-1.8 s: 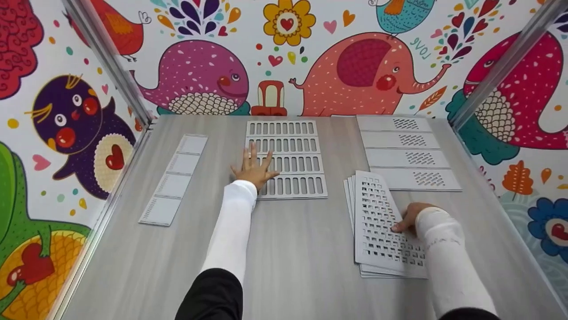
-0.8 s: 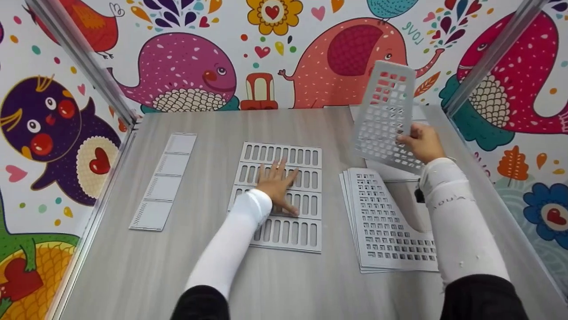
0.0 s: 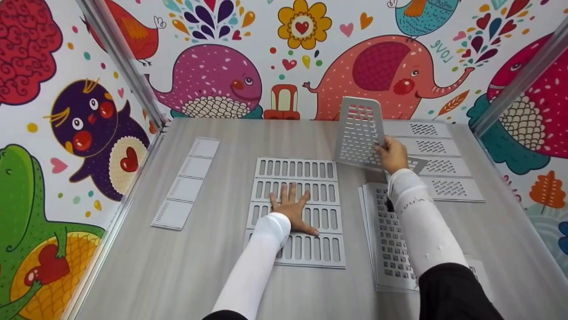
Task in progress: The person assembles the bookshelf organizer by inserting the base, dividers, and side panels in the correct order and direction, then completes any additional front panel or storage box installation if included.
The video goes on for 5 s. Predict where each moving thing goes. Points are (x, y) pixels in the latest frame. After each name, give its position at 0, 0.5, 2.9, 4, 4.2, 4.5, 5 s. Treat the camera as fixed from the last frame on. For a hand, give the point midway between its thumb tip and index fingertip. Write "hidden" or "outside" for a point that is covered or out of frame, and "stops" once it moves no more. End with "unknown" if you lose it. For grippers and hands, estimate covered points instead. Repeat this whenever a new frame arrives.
gray L-shaped lattice divider: (362, 139) (358, 139) (261, 89) stops
gray L-shaped lattice divider: (392, 242) (392, 242) (400, 167) (359, 159) (347, 158) (318, 156) (274, 153)
right hand: (376, 150) (380, 147) (420, 185) (373, 172) (363, 171) (338, 170) (296, 167)

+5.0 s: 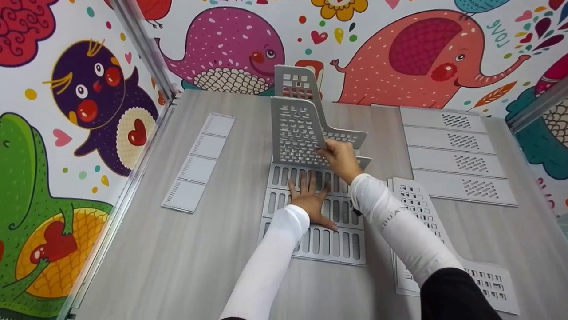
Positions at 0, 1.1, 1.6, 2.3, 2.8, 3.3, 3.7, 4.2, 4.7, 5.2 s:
gray L-shaped lattice divider: (300, 140) (308, 121) stops
gray L-shaped lattice divider: (417, 209) (439, 269) (426, 225) (408, 165) (406, 162) (380, 156) (360, 151) stops
left hand: (335, 209) (336, 197) (309, 188) (288, 188) (284, 188) (282, 185) stops
right hand: (318, 155) (454, 279) unknown

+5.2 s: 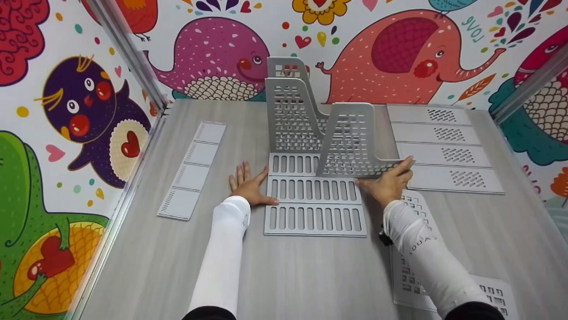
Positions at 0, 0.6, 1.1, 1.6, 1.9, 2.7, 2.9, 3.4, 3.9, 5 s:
gray L-shaped lattice divider: (350, 148) (350, 147) (352, 155) (299, 144) (294, 154) (299, 140) stops
gray L-shaped lattice divider: (410, 276) (410, 276) (410, 276) (410, 276) (410, 276) (428, 259) (434, 259) (444, 174) (412, 179) (341, 170)
right hand: (384, 173) (383, 173) (400, 172) (349, 163) (343, 166) (450, 276) (454, 271) (443, 197) (426, 198) (362, 188)

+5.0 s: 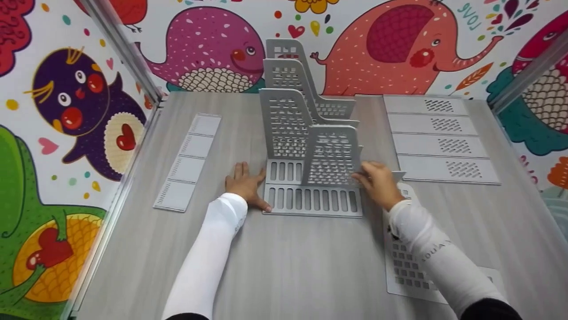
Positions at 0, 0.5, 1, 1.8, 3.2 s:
gray L-shaped lattice divider: (333, 161) (287, 155) stops
gray L-shaped lattice divider: (408, 262) (408, 262) (414, 248) (419, 203) (400, 201)
right hand: (356, 179) (312, 174) (423, 250) (420, 211) (407, 214)

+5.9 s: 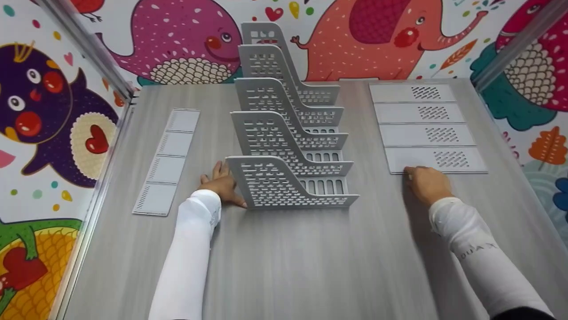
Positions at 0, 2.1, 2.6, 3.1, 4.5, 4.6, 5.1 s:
gray L-shaped lattice divider: (273, 188) (273, 188) (273, 188) (273, 188) (394, 172) stops
large gray panel with diagonal vents: (424, 125) (350, 143) (301, 153) hidden (252, 176) (253, 175) (270, 165)
right hand: (406, 181) (413, 222) (402, 188) (430, 142) (409, 181) stops

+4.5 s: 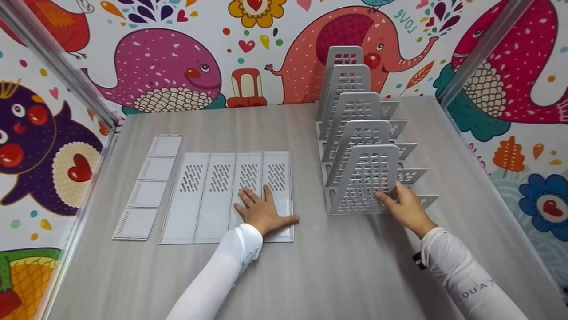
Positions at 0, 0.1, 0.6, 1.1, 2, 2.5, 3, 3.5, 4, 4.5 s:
gray slotted base panel: (327, 169) (327, 169) (327, 169) (327, 169) (333, 170) (459, 107) (427, 103) (420, 102) (417, 102) (411, 101)
gray L-shaped lattice divider: (344, 56) (344, 56) (344, 56) (344, 56) (350, 56) (367, 79) (353, 85) (353, 83) (351, 81) (349, 81)
gray L-shaped lattice divider: (350, 78) (350, 78) (350, 78) (350, 78) (355, 77) (381, 99) (364, 106) (363, 103) (359, 101) (357, 100)
gray L-shaped lattice divider: (357, 107) (357, 107) (357, 107) (357, 107) (361, 102) (392, 125) (373, 134) (370, 131) (367, 128) (363, 127)
gray L-shaped lattice divider: (365, 134) (365, 134) (365, 134) (365, 134) (366, 136) (402, 147) (387, 154) (383, 152) (379, 151) (374, 151)
gray L-shaped lattice divider: (367, 185) (367, 185) (369, 186) (373, 184) (369, 193) (386, 190) (398, 194) (393, 191) (390, 190) (380, 189)
large gray panel with diagonal vents: (231, 196) (232, 194) (248, 185) (236, 169) (248, 168) stops
left hand: (281, 203) (283, 204) (283, 215) (242, 214) (250, 209) (252, 211) (262, 210) stops
right hand: (378, 193) (378, 193) (377, 194) (378, 192) (377, 186) (380, 181) (356, 186) (350, 188) (349, 191) (339, 191)

